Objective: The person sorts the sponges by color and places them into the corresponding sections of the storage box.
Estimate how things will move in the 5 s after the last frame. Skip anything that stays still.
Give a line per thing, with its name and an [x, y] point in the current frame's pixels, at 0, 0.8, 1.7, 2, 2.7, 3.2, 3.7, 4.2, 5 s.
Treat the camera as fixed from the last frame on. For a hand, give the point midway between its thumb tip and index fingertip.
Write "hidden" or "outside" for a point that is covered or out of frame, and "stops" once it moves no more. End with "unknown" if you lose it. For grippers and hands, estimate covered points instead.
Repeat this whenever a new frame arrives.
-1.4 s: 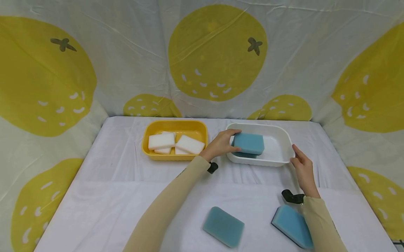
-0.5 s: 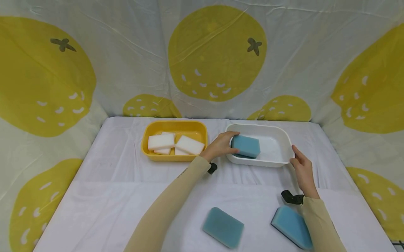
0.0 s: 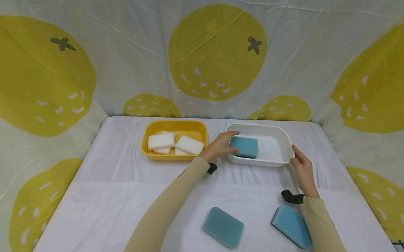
left hand: [245, 142] [245, 144] [239, 157] [234, 164] [226, 181] [220, 193] [220, 213] [221, 225] [222, 225]

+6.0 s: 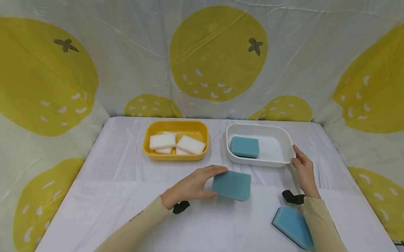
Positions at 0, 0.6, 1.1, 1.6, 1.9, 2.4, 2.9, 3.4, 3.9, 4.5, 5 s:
teal blue sponge: [232, 185] [243, 161] [250, 153] [258, 146] [265, 144] [273, 139] [277, 138] [277, 140] [277, 145] [272, 151] [270, 150]
left hand: [227, 184] [238, 161] [246, 152] [257, 144] [263, 141] [271, 137] [276, 136] [276, 138] [277, 143] [277, 147] [256, 137]

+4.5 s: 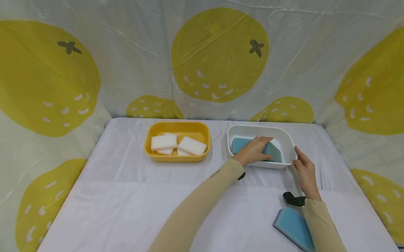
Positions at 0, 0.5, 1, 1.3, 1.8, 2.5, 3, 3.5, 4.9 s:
left hand: [278, 148] [257, 138] [244, 137] [239, 140] [236, 145] stops
right hand: [302, 152] [303, 152] [303, 152] [303, 152] [304, 152] [318, 156] [323, 168] [320, 182] [308, 215]

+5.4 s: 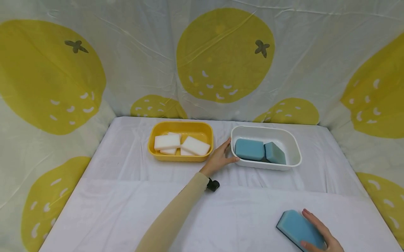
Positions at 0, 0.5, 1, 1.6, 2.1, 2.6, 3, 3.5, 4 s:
blue sponge with dark scouring side: [300, 231] [300, 231] [299, 228] [298, 210] [298, 190] [294, 174] [292, 161] [289, 151] [287, 143]
right hand: [306, 224] [305, 228] [303, 225] [305, 204] [306, 185] [302, 170] [300, 158] [297, 147] [295, 139]

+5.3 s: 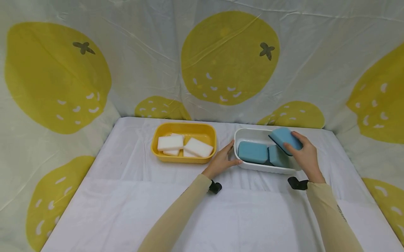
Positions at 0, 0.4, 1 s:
blue sponge with dark scouring side: [285, 141] [278, 141] [276, 143]

